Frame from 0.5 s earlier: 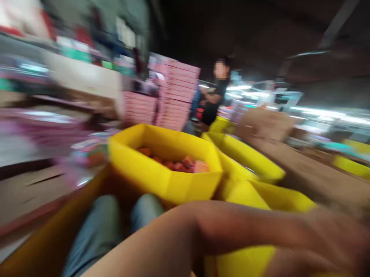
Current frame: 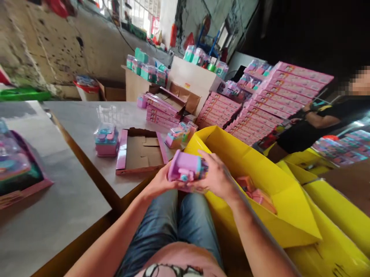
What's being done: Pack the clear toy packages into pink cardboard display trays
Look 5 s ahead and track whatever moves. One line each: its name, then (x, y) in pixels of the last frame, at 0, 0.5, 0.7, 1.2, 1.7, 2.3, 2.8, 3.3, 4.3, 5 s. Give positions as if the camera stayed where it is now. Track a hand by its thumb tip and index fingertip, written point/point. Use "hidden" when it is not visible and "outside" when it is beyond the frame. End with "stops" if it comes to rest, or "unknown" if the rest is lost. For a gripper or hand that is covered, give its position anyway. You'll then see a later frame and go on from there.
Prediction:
open pink cardboard display tray: (142, 151) (142, 151) (142, 151) (142, 151) (142, 151) (153, 166) (152, 165) (152, 161) (152, 161) (146, 159)
clear toy package with purple base: (188, 168) (144, 158) (143, 156) (161, 161) (154, 150) (146, 139) (141, 139) (148, 134) (143, 138) (139, 132)
clear toy package with purple base: (107, 141) (107, 141) (107, 141) (107, 141) (107, 141) (107, 141) (107, 141) (107, 141) (107, 141) (88, 134)
left hand: (186, 186)/(187, 160) (137, 171)/(149, 166) (136, 167)/(151, 163) (163, 174)/(160, 172) (149, 169)/(147, 151) (127, 175)/(129, 171) (129, 175)/(129, 171) (152, 139)/(151, 124) (150, 141)/(149, 126) (92, 125)/(67, 120)
right hand: (195, 181)/(203, 152) (141, 172)/(152, 153) (143, 169)/(152, 151) (166, 170)/(163, 163) unknown

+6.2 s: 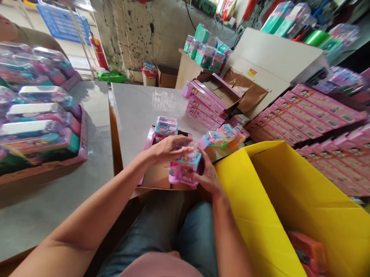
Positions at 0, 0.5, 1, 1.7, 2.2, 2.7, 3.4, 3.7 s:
clear toy package with purple base: (166, 129) (165, 134) (160, 136) (157, 134) (157, 133) (156, 133) stops
clear toy package with purple base: (185, 165) (184, 161) (178, 151) (184, 137) (188, 132) (184, 137) (179, 137) (177, 137)
left hand: (192, 148)/(192, 139) (186, 127)/(181, 119) (173, 131)/(178, 127) (170, 133)/(176, 125) (169, 131)/(173, 123) (167, 131)/(172, 126) (169, 133)/(174, 123) (168, 132)/(175, 122)
right hand: (187, 173)/(196, 148) (186, 170)/(195, 151) (178, 162)/(189, 145) (188, 145)/(191, 137) (186, 140)/(190, 134) (184, 143)/(199, 130) (182, 143)/(174, 130) (183, 140)/(179, 133)

